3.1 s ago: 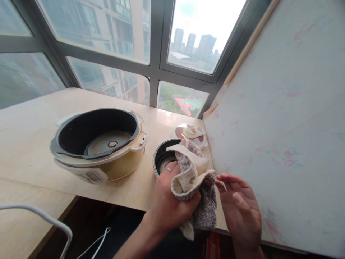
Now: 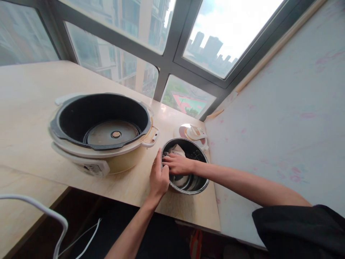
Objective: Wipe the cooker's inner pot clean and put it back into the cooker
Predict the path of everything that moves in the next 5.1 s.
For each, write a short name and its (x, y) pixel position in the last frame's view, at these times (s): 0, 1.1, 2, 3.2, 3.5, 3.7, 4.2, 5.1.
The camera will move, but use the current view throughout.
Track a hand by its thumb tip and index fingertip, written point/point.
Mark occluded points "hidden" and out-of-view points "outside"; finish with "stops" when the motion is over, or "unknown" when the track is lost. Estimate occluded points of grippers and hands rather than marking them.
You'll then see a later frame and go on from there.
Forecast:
gold inner pot with black lining: (186, 170) (189, 172) (185, 169) hidden hidden (195, 172) (189, 173) (195, 174)
beige and purple cloth: (177, 154) (173, 171) (194, 149) (170, 179) (164, 168) (165, 157) (192, 147) (289, 222)
left hand: (165, 165)/(160, 149) (167, 165)/(167, 153) (165, 164)/(161, 149) unknown
right hand: (166, 172)/(166, 171) (163, 159)/(165, 161) (195, 139)/(196, 137) (169, 164)/(169, 162) (162, 148)/(166, 147) (162, 137)/(167, 133) (206, 136)/(211, 129) (290, 223)/(342, 231)

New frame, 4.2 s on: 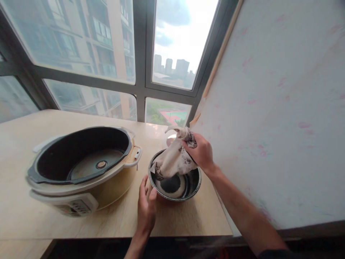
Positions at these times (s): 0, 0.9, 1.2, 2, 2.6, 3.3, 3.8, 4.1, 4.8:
gold inner pot with black lining: (176, 180) (175, 174) (175, 174) (173, 176) (171, 177) (181, 192) (189, 201) (174, 181) (181, 190)
beige and purple cloth: (175, 155) (263, 195) (220, 214) (206, 222) (203, 224) (212, 206) (257, 207) (209, 240) (217, 196)
left hand: (153, 187)/(147, 176) (183, 198)/(183, 203) (179, 193)/(179, 198) (172, 183)/(174, 185) (171, 181)/(175, 183) (162, 188)/(163, 186) (163, 202)/(160, 205) (157, 201)/(151, 209) (154, 202)/(147, 208)
right hand: (183, 141)/(187, 133) (266, 195)/(296, 185) (226, 205)/(230, 191) (194, 207)/(195, 186) (205, 222)/(192, 193) (216, 202)/(217, 193) (235, 218)/(259, 197) (212, 251)/(228, 225) (211, 198)/(213, 186)

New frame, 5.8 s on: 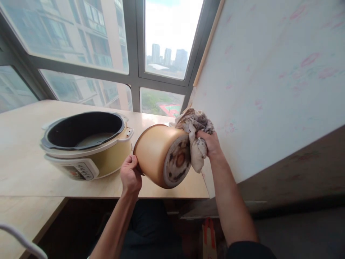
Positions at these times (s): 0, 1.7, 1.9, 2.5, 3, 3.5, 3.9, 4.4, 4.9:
gold inner pot with black lining: (162, 155) (158, 156) (159, 159) (163, 173) (166, 176) (166, 172) (161, 169) (168, 175) (170, 166)
beige and purple cloth: (195, 133) (176, 189) (198, 175) (192, 145) (194, 140) (193, 140) (207, 172) hidden hidden
left hand: (139, 153)/(136, 164) (150, 170)/(153, 167) unknown
right hand: (196, 133)/(197, 128) (178, 198)/(188, 179) (192, 181)/(199, 166) (189, 144)/(184, 137) (188, 141)/(187, 138) (189, 147)/(191, 135) (193, 179)/(203, 170) unknown

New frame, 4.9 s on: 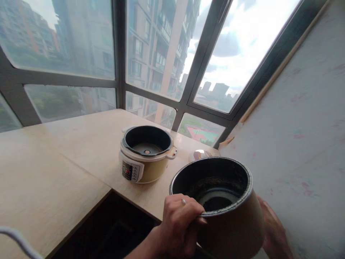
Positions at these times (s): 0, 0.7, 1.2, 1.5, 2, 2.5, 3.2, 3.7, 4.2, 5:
gold inner pot with black lining: (217, 204) (251, 216) (245, 186) (199, 129) (151, 119) (148, 130) (149, 138) stops
left hand: (203, 220)/(205, 224) (224, 256)/(233, 220) (217, 199)/(193, 144) (177, 124)/(158, 98) (137, 119)/(120, 97) (136, 127)/(125, 113) (131, 138)/(128, 122) (130, 141)/(128, 130) (128, 137)/(123, 129) (182, 191)/(185, 183)
right hand: (253, 196)/(250, 193) (284, 208)/(266, 177) (272, 201)/(279, 203) (225, 143)/(223, 138) (175, 128)/(175, 118) unknown

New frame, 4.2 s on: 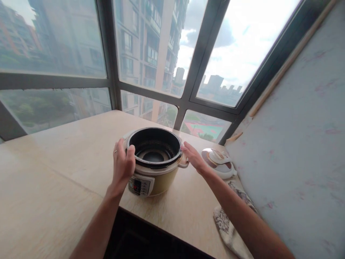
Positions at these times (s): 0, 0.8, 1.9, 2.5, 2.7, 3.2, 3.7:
left hand: (132, 147)/(125, 137) (196, 198)/(198, 189) (195, 204)/(198, 191) (195, 202)/(196, 193) (194, 203)/(195, 193) (195, 202)/(197, 191) (199, 203)/(199, 189)
right hand: (181, 147)/(179, 144) (211, 199)/(206, 189) (201, 206)/(202, 194) (205, 202)/(209, 188) (205, 203)/(205, 188) (205, 208)/(201, 194) (213, 195)/(208, 190)

